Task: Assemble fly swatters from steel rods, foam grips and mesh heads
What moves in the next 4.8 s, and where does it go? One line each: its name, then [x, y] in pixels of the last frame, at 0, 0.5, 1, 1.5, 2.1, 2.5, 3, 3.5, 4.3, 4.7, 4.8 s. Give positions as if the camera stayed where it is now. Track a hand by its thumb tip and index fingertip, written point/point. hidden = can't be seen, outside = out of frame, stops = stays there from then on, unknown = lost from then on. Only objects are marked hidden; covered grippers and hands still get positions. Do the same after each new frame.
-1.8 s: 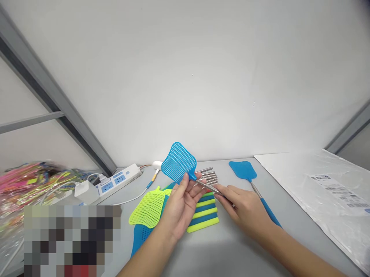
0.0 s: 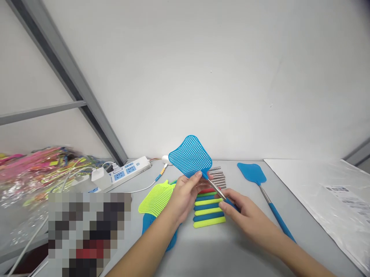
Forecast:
blue fly swatter: [214, 186] [208, 188] [210, 185] [235, 173] [236, 162] [206, 146] [219, 135] [221, 129] [161, 118] [217, 125] [214, 124]
left hand: [201, 171]/[209, 176] [193, 166]/[201, 170] [199, 163]/[209, 169] [237, 152]/[244, 167] [238, 136]/[248, 152] [195, 105]/[209, 124] [223, 139]/[236, 157] [230, 139]/[242, 159] [152, 98]/[175, 113] [237, 151]/[246, 165] [236, 148]/[244, 162]
right hand: [222, 201]/[216, 202] [221, 200]/[221, 217] [221, 196]/[216, 211] [242, 187]/[231, 198] [240, 193]/[233, 201] [234, 204]/[226, 209] [232, 196]/[228, 203] [236, 193]/[235, 211] [237, 198]/[234, 207] [240, 186]/[240, 198] [240, 185]/[243, 200]

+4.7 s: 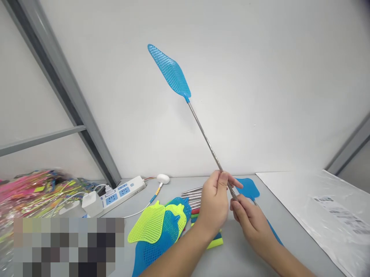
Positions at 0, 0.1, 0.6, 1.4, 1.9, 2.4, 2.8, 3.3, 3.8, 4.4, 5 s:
blue fly swatter: [209, 146] [207, 145] [159, 129] [173, 131] [175, 150] [154, 138] [115, 142] [135, 142] [123, 140] [134, 147] [137, 152]
left hand: [227, 171]/[237, 184] [226, 169]/[235, 181] [172, 136]/[182, 149] [206, 170]/[222, 175] [232, 185]/[246, 193] [197, 166]/[215, 186] [129, 141]/[153, 165] [188, 164]/[205, 182] [164, 152]/[178, 172] [178, 152]/[181, 176] [165, 149]/[169, 162]
right hand: [234, 204]/[235, 216] [234, 203]/[238, 218] [223, 225]/[232, 246] [235, 205]/[239, 218] [240, 201]/[234, 203] [236, 207]/[240, 218] [230, 212]/[237, 224] [236, 206]/[244, 219] [228, 203]/[237, 215] [226, 205]/[234, 215] [231, 201]/[239, 210]

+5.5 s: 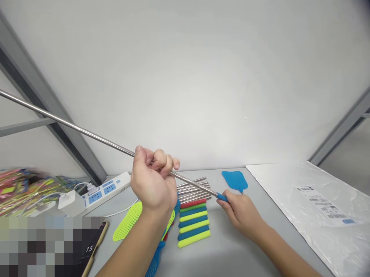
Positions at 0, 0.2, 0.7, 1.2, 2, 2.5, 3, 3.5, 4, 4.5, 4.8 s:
blue fly swatter: [113, 145] [135, 138] [155, 123] [134, 143] [143, 166] [148, 169] [173, 168] [183, 172] [198, 172] [212, 184] [210, 185]
left hand: [143, 147]/[150, 168] [174, 155]/[184, 171] [201, 163]/[216, 173] [144, 141]/[157, 150] [97, 140]/[110, 159] [122, 147]/[133, 173] [175, 158]/[186, 176] [135, 153]/[155, 153] [154, 156]/[166, 147] [195, 165]/[207, 161] [196, 156]/[210, 159]
right hand: [219, 201]/[229, 210] [216, 202]/[226, 212] [216, 200]/[224, 211] [217, 198]/[231, 207] [233, 188]/[237, 197] [229, 186]/[231, 198] [226, 189]/[227, 198] [239, 181]/[245, 191] [236, 181]/[244, 192] [217, 196]/[224, 205] [212, 206]/[218, 217]

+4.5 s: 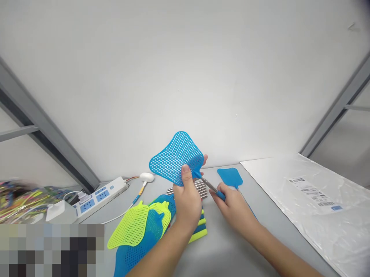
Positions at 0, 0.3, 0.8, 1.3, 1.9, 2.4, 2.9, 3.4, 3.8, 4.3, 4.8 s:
blue fly swatter: [206, 182] [203, 185] [201, 185] [238, 198] [235, 205] [235, 201] stops
left hand: [187, 165]/[199, 160] [187, 156]/[202, 157] [188, 160]/[201, 162] [214, 181]/[205, 168] [251, 232]/[250, 212] unknown
right hand: [212, 194]/[220, 202] [206, 204]/[213, 214] [203, 200]/[203, 207] [252, 223]/[251, 220] [260, 219]/[255, 213] [263, 227]/[260, 222] [261, 223]/[255, 211] [259, 221]/[253, 211] [262, 219]/[253, 210] [263, 219]/[254, 211] [259, 219]/[253, 213]

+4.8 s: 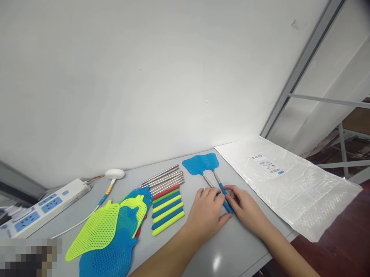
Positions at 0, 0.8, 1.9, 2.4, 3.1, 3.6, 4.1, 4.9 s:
steel rod: hidden hidden hidden [180, 219] [182, 220] [190, 215] [193, 211] [186, 232]
blue foam grip: [168, 218] [168, 218] [168, 218] [168, 218] [170, 224] [178, 215] [174, 211] [167, 240]
blue mesh head: [105, 257] [105, 257] [105, 257] [105, 257] [105, 257] [105, 257] [105, 257] outside
lime green foam grip: [168, 223] [168, 223] [168, 223] [168, 223] [171, 233] [170, 233] [167, 224] [167, 224]
left hand: [232, 215]/[227, 200] [179, 218]/[174, 214] [159, 226]/[151, 225] [172, 242]/[160, 234] [172, 248]/[155, 238] [170, 248]/[153, 241] [132, 213]/[119, 220] outside
right hand: [227, 194]/[223, 190] [185, 192]/[199, 193] [171, 182]/[166, 181] [184, 212]/[179, 218] [183, 217]/[182, 221] [191, 212]/[184, 213] [190, 211]/[183, 209] [183, 236]/[179, 235]

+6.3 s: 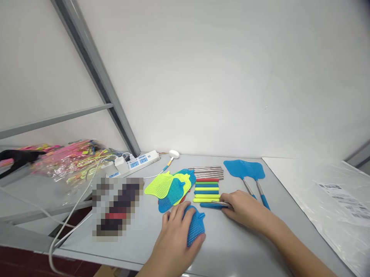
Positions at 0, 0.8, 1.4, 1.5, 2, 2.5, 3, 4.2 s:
steel rod: [227, 205] [234, 192] [256, 181] [250, 182] [242, 183] [249, 182] [240, 175] [248, 171]
blue foam grip: [213, 205] [218, 208] [218, 208] [218, 208] [220, 204] [221, 207] [231, 199] [240, 182]
blue mesh head: [192, 227] [211, 249] [222, 244] [219, 242] [216, 225] stops
left hand: [201, 234]/[199, 214] [222, 221]/[210, 220] [258, 270]/[237, 251] [243, 242]/[227, 238] [220, 213]/[217, 205] [226, 207]/[219, 212] [231, 201]/[234, 202] [232, 208]/[224, 215]
right hand: [227, 207]/[225, 207] [229, 188]/[223, 190] [252, 167]/[252, 183] [245, 170]/[248, 186] [236, 170]/[240, 185] [246, 166]/[245, 182] [231, 161]/[244, 178] [241, 162]/[249, 176]

